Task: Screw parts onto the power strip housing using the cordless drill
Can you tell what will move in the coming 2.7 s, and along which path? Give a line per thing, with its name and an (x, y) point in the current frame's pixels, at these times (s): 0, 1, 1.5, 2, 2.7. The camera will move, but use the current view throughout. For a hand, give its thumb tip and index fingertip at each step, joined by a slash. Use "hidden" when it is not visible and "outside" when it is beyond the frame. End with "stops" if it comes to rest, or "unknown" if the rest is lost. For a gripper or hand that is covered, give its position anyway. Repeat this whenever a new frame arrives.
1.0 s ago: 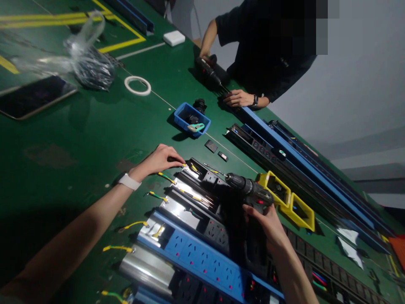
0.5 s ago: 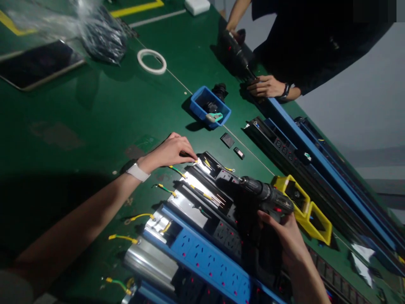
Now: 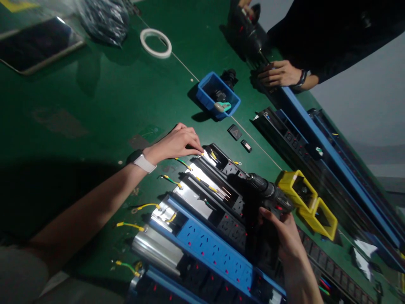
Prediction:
black cordless drill: (271, 197) (273, 196) (280, 183) (280, 180) (281, 176)
right hand: (261, 207)/(264, 205) (260, 205)/(267, 201) (264, 190)/(290, 180) unknown

